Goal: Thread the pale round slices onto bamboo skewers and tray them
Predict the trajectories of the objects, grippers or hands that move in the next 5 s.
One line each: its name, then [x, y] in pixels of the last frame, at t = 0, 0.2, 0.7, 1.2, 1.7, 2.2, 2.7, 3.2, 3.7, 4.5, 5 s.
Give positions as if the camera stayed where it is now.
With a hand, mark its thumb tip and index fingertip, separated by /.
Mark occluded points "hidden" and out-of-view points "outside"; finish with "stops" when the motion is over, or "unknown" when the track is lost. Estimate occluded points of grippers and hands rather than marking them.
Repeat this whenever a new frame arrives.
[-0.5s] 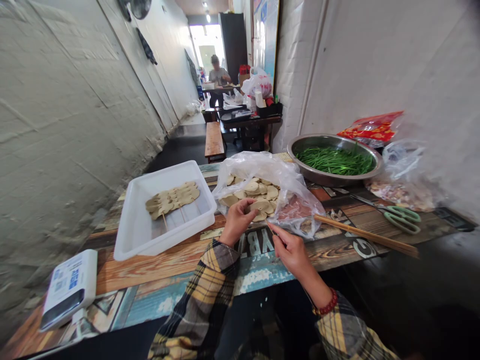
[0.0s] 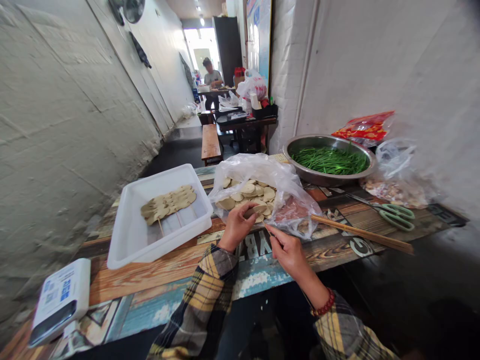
pale round slice: [256, 210] [258, 211] [261, 212] [257, 219] [256, 218] [254, 219] [254, 220] [253, 220] [256, 220] stops
left hand: [259, 217]/[260, 208] [258, 217]/[262, 208] [263, 220]/[262, 206] [258, 213]/[258, 217] [257, 213]/[254, 220] [257, 214]/[254, 223] [256, 213]/[254, 223] [255, 215]/[254, 222] [260, 215]/[255, 224] [259, 216]/[258, 224] [260, 218]/[258, 227]
right hand: [272, 238]/[263, 226] [271, 237]/[262, 226] [272, 237]/[265, 225] [272, 238]/[268, 226] [271, 240]/[265, 230] [270, 242]/[265, 232] [270, 241]/[265, 232] [270, 241]/[265, 232] [271, 240]/[266, 230] [270, 236]/[266, 237] [270, 236]/[267, 241]

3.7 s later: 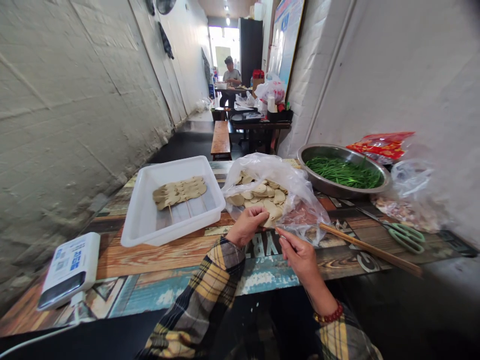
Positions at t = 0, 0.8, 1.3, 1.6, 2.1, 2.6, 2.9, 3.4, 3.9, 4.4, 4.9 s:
bamboo skewer: [287, 243] [286, 243] [285, 244] [284, 246] [281, 246] [280, 244] [281, 243] [283, 243] [279, 241] [279, 244] [277, 246]
pale round slice: [269, 217] [270, 216] [270, 217] [270, 217] [267, 219] [267, 218] [269, 220] [270, 214] [260, 209] stops
left hand: [274, 213]/[266, 221] [271, 214]/[269, 222] [272, 216]/[268, 225] [274, 212]/[268, 221] [273, 214]/[266, 222] [273, 215]/[265, 221] [276, 217]/[267, 225] [275, 211]/[274, 218] [268, 206]/[267, 205] stops
right hand: [281, 240]/[275, 229] [280, 235]/[274, 236] [280, 235]/[275, 240] [278, 236]/[274, 243] [277, 236]/[273, 244] [277, 236]/[272, 243] [276, 233]/[272, 241] [277, 226]/[272, 230] [273, 228]/[267, 227] [273, 230]/[266, 231] [271, 231]/[265, 232]

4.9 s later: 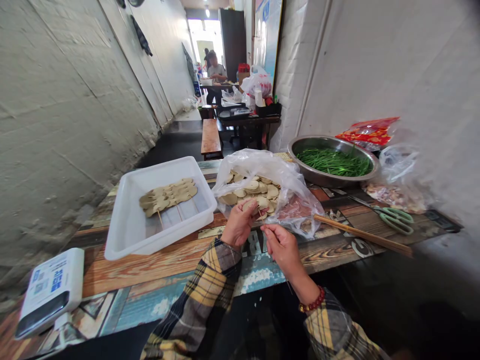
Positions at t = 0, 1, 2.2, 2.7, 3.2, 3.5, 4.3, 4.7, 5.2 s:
bamboo skewer: [272, 243] [280, 248] [302, 251] [297, 245] [282, 254] stops
pale round slice: [254, 209] [271, 214] [288, 218] [283, 220] [268, 229] stops
left hand: [260, 202]/[261, 201] [274, 212]/[273, 218] [262, 197]/[260, 197] [255, 201]/[251, 195] [255, 202]/[251, 197] [254, 203]/[249, 197] [252, 202]/[249, 197] [253, 203]/[250, 199] [256, 204]/[255, 200]
right hand: [266, 229]/[260, 230] [272, 226]/[269, 232] [292, 228]/[286, 234] [289, 230]/[284, 237] [274, 239]/[269, 245] stops

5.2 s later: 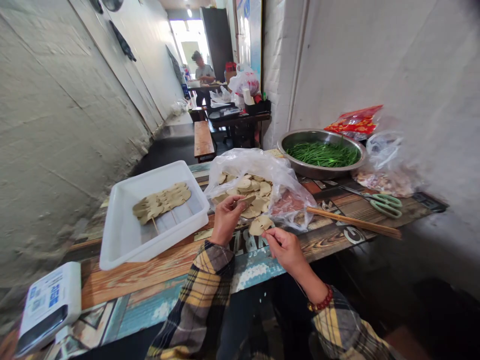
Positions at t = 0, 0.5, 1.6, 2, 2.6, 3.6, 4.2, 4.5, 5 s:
pale round slice: [245, 199] [248, 202] [245, 207] [247, 208] [250, 206] [254, 205] [250, 208] [251, 208] [253, 212]
left hand: [247, 203]/[246, 199] [250, 204]/[246, 201] [244, 204]/[243, 205] [247, 205]/[246, 207] [249, 205]/[247, 206] [243, 199]/[249, 200] [251, 204]/[249, 212] [252, 204]/[249, 215] [258, 208]/[251, 217]

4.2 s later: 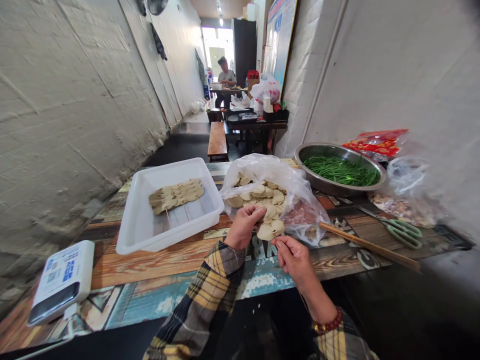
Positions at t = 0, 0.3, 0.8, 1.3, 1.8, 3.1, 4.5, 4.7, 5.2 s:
bamboo skewer: [282, 256] [282, 256] [282, 257] [284, 254] [280, 250] [275, 246] [299, 246] stops
pale round slice: [271, 230] [272, 231] [271, 233] [273, 228] [270, 225] [267, 222] [291, 226] [292, 226] [286, 230]
pale round slice: [266, 213] [267, 213] [269, 218] [271, 217] [266, 212] [265, 212] [288, 215] [288, 215] [284, 218]
left hand: [269, 209]/[264, 217] [269, 209]/[263, 220] [275, 214]/[265, 223] [266, 206]/[269, 209] [252, 196]/[270, 204] [269, 211]/[268, 212] [252, 211]/[251, 209] [253, 213]/[250, 210] [255, 210]/[254, 208]
right hand: [277, 241]/[271, 244] [277, 241]/[270, 245] [278, 241]/[272, 247] [280, 237]/[274, 242] [279, 235]/[272, 241] [271, 235]/[265, 239] [300, 236]/[292, 238] [300, 237]/[291, 239] [296, 240]/[287, 242]

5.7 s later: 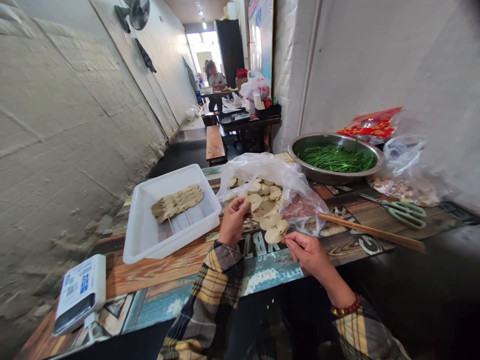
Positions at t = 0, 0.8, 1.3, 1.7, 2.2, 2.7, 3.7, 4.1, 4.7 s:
left hand: [252, 202]/[250, 202] [255, 205]/[252, 202] [255, 207]/[255, 204] [257, 208]/[256, 204] [259, 208]/[255, 205] [253, 206]/[253, 209] [260, 210]/[256, 205] [258, 208]/[257, 207] [254, 206]/[253, 214]

